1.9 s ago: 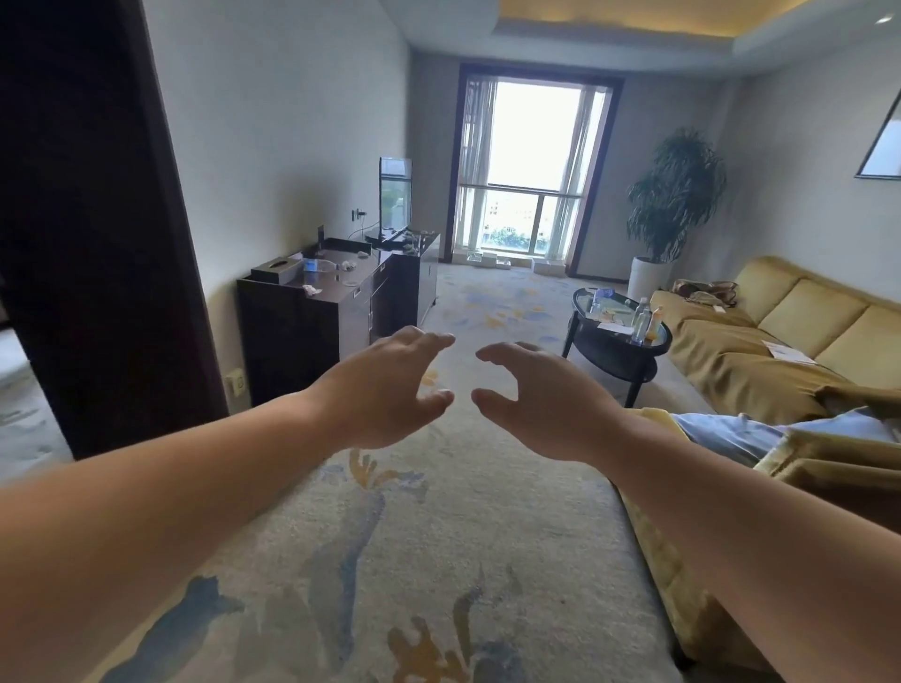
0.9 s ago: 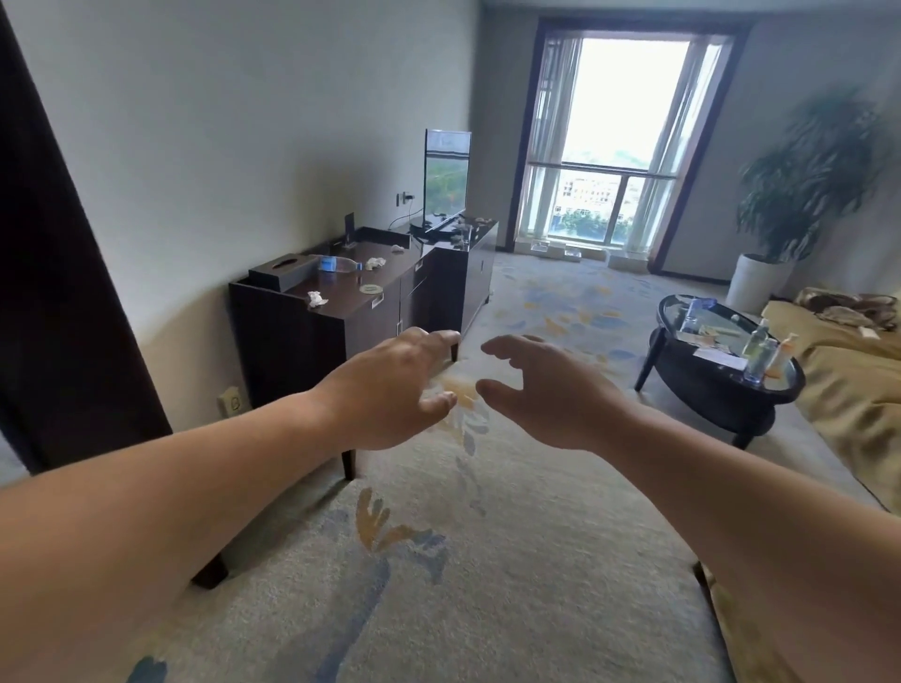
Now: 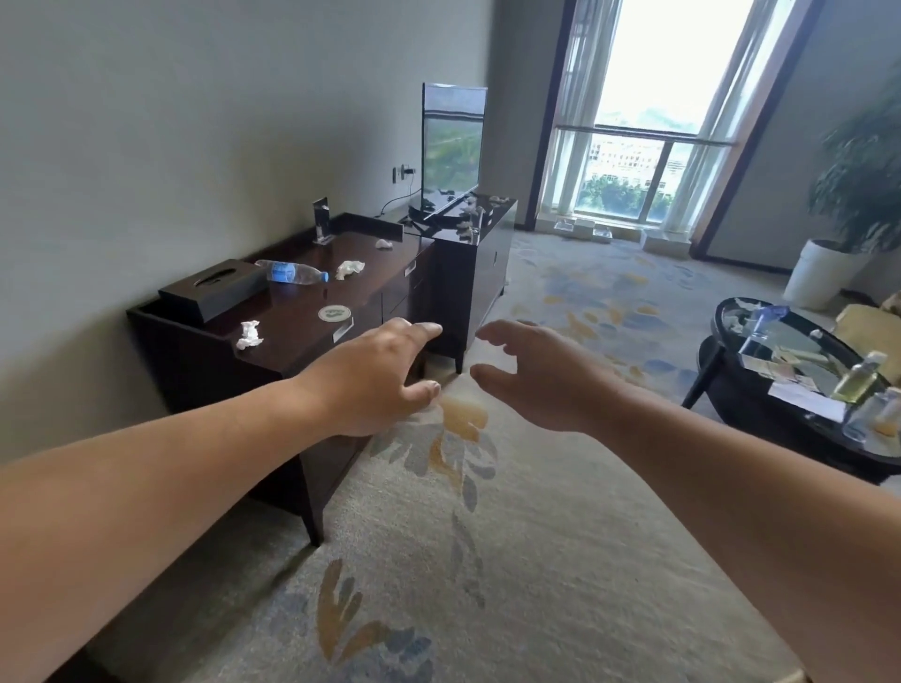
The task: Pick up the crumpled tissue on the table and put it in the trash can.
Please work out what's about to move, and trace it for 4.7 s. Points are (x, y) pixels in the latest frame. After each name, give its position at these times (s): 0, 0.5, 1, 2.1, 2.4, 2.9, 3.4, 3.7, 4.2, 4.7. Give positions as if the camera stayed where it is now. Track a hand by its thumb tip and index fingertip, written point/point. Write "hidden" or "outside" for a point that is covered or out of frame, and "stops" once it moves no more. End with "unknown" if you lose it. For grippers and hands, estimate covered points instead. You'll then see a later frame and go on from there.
twisted white tissue: (249, 335) (249, 335) (249, 335) (249, 335) (249, 335) (249, 335) (249, 335) (250, 328) (259, 314) hidden
left hand: (442, 378)/(444, 314) (421, 307)/(419, 270) (381, 263)/(379, 240) (279, 245)/(259, 232) (262, 253)/(240, 242) (269, 276)/(246, 267) (264, 319)/(246, 301) (255, 334)/(246, 320) (251, 310)/(254, 307) (284, 250)/(282, 251)
right hand: (470, 358)/(473, 319) (435, 294)/(436, 275) (385, 253)/(385, 242) (294, 241)/(285, 238) (273, 241)/(260, 238) (280, 252)/(263, 252) (286, 274)/(270, 276) (285, 285)/(271, 288) (282, 279)/(269, 282) (299, 244)/(289, 244)

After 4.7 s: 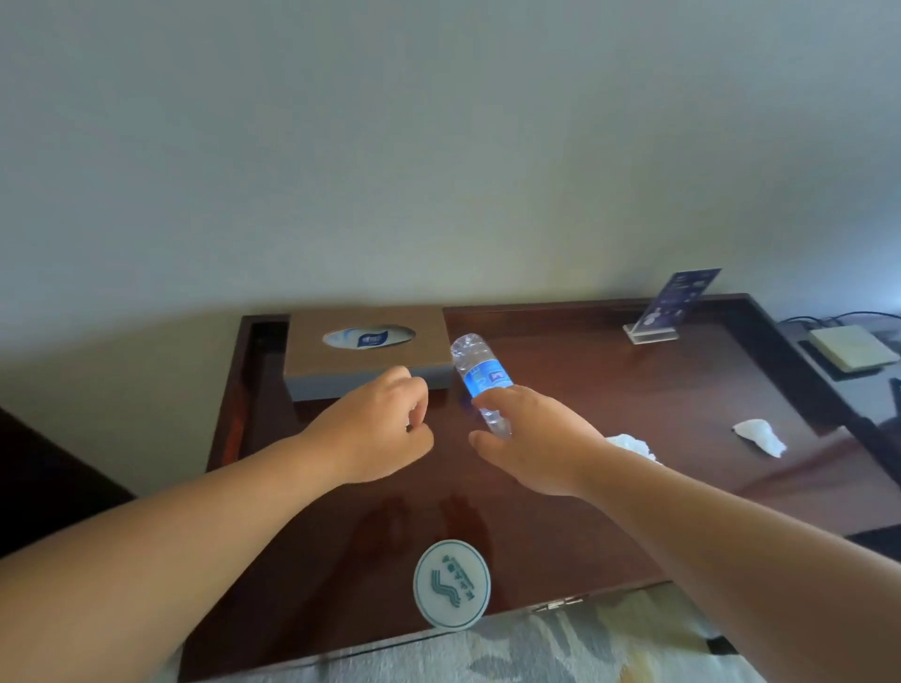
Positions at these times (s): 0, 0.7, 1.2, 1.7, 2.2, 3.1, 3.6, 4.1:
twisted white tissue: hidden hidden hidden (578, 470) (566, 480) (625, 389) (674, 386) (729, 402)
large crumpled white tissue: (632, 448) (632, 448) (632, 448) (632, 448) (604, 471) (696, 400) (771, 395) hidden
left hand: (423, 421)/(414, 423) (549, 398)/(553, 412) (601, 443)/(611, 448) (591, 469)/(607, 474) (582, 477)/(595, 484) (648, 386)/(665, 380) (705, 382)/(717, 375) (766, 395)/(774, 390)
right hand: (468, 430)/(470, 394) (610, 417)/(599, 385) (652, 440)/(626, 407) (630, 477)/(599, 433) (628, 467)/(603, 459) (723, 400)/(690, 391) (746, 391)/(745, 398) (841, 408)/(812, 401)

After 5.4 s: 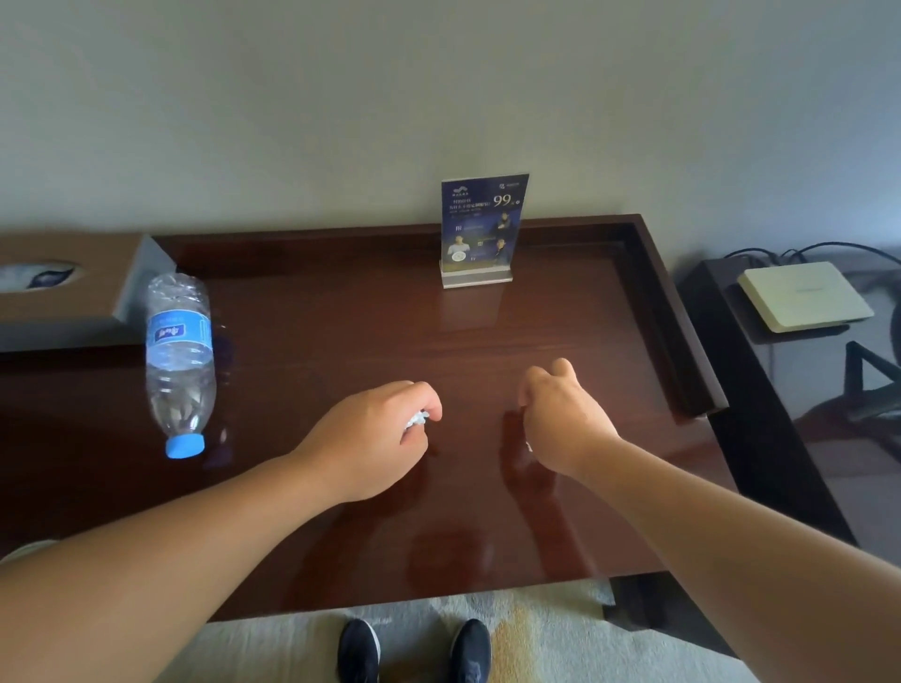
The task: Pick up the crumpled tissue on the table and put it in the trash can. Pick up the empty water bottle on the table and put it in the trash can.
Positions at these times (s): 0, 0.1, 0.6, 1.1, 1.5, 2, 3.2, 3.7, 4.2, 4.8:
twisted white tissue: (417, 420) (415, 408) (346, 349) hidden hidden hidden hidden hidden hidden hidden
empty water bottle with blue label: (180, 360) (180, 360) (180, 360) (180, 360) (180, 360) (180, 360) (189, 359) (176, 309) (217, 431) outside
left hand: (415, 418)/(436, 412) (413, 407)/(436, 399) (408, 370)/(393, 273) (342, 361)/(338, 320) (113, 398)/(139, 376) outside (34, 368)/(65, 369) (34, 299)/(73, 306) (73, 380)/(116, 393) outside
right hand: (526, 403)/(511, 402) (510, 393)/(491, 396) (375, 343)/(357, 256) (280, 351)/(244, 253) (212, 324)/(226, 282) (84, 321)/(138, 270) (148, 352)/(208, 322) (124, 296)/(195, 256) (145, 411)/(262, 352) outside

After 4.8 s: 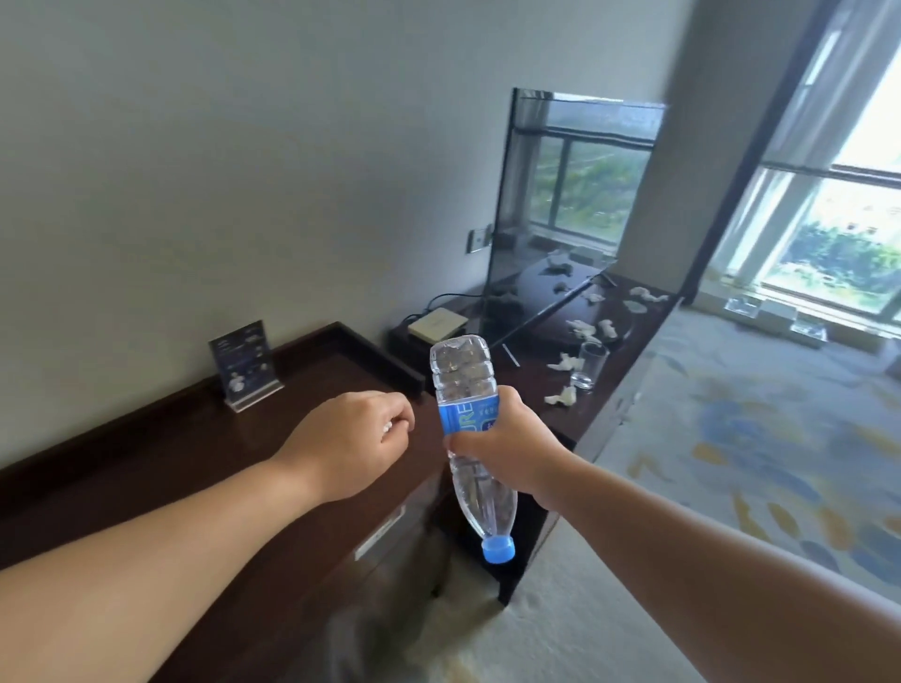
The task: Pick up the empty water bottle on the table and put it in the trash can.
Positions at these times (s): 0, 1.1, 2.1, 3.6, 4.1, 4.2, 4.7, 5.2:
empty water bottle with blue label: (474, 444) (666, 381) (690, 318) (609, 303) (604, 320) (603, 324) (599, 333) (602, 333)
left hand: (403, 421)/(407, 431) (616, 356)/(618, 366) (658, 312)/(661, 319) (587, 317)/(586, 322) (576, 358)/(565, 357) (575, 368)/(560, 364) (570, 399)/(556, 391) (570, 393)/(567, 390)
right hand: (444, 436)/(474, 406) (651, 364)/(666, 354) (684, 305)/(684, 300) (610, 300)/(595, 294) (601, 318)/(590, 311) (601, 322)/(590, 315) (596, 331)/(585, 324) (599, 331)/(588, 324)

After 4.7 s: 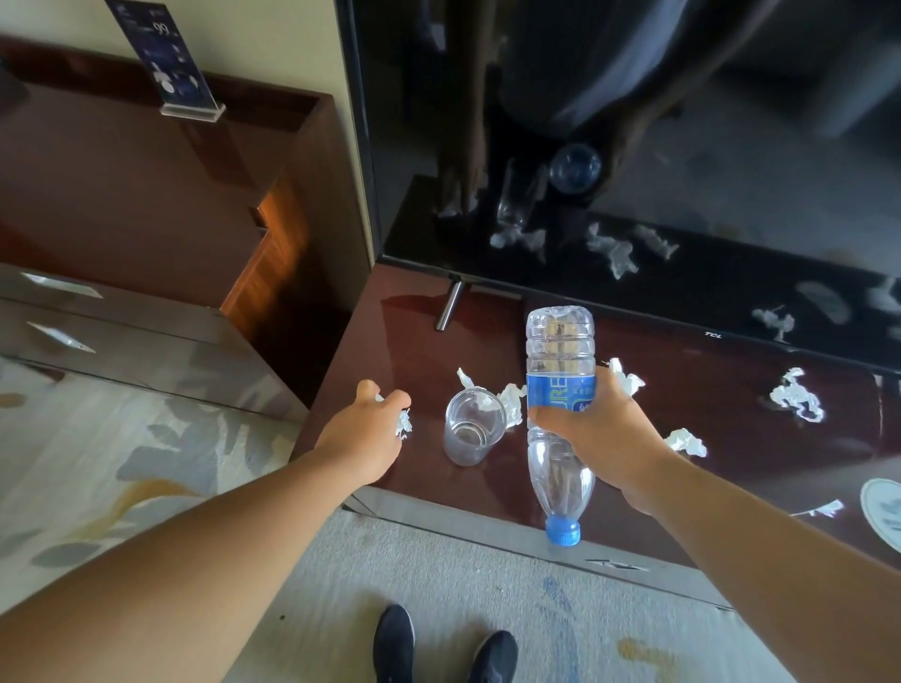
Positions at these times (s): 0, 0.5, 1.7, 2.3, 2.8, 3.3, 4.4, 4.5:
empty water bottle with blue label: (562, 423) (560, 427) (679, 412) (797, 425) (834, 441) (848, 426) (735, 394) (735, 392)
ragged white tissue scrap: (508, 404) (508, 404) (508, 404) (508, 404) (508, 404) (508, 404) (494, 395) (500, 386)
left hand: (386, 433)/(401, 405) (387, 426)/(388, 417) (478, 322)/(466, 333) (579, 380)/(569, 395) (594, 411)/(586, 427) (608, 439)/(586, 426) (529, 438)/(504, 390) (532, 433)/(507, 399)
right hand: (528, 406)/(559, 381) (528, 411)/(558, 386) (647, 389)/(682, 357) (767, 416)/(768, 376) (803, 427)/(813, 381) (820, 420)/(813, 374) (706, 392)/(697, 361) (704, 390)/(699, 358)

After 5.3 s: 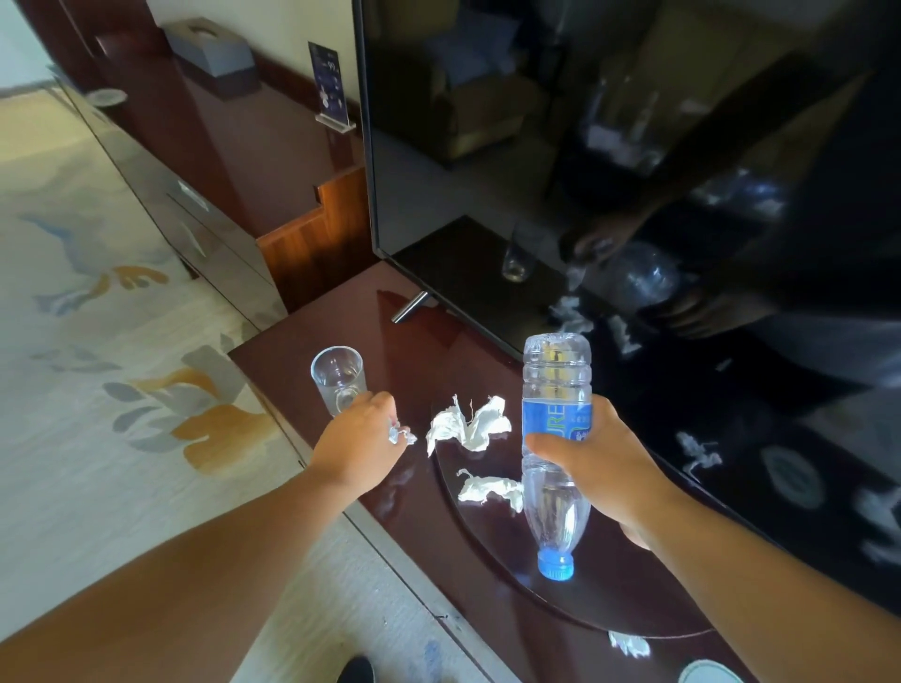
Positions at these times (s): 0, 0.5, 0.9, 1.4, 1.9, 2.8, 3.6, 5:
empty water bottle with blue label: (558, 452) (577, 470) (595, 478) (589, 503) (583, 526) (597, 551) (615, 555) (683, 675)
ragged white tissue scrap: (401, 434) (404, 428) (423, 420) hidden hidden hidden hidden hidden
elongated crumpled white tissue: (490, 490) (490, 490) (490, 490) (490, 490) (490, 490) (490, 490) (490, 490) (521, 507)
left hand: (400, 422)/(389, 418) (402, 432)/(401, 429) (415, 421)/(424, 416) (453, 399)/(425, 403) (438, 411)/(463, 398) (469, 419)/(465, 415) (466, 401)/(464, 412) (531, 498)/(513, 494)
right hand: (525, 434)/(548, 406) (543, 448)/(570, 415) (564, 455)/(594, 424) (554, 469)/(597, 458) (554, 489)/(597, 482) (575, 512)/(617, 508) (591, 509)/(648, 505) (660, 615)/(723, 627)

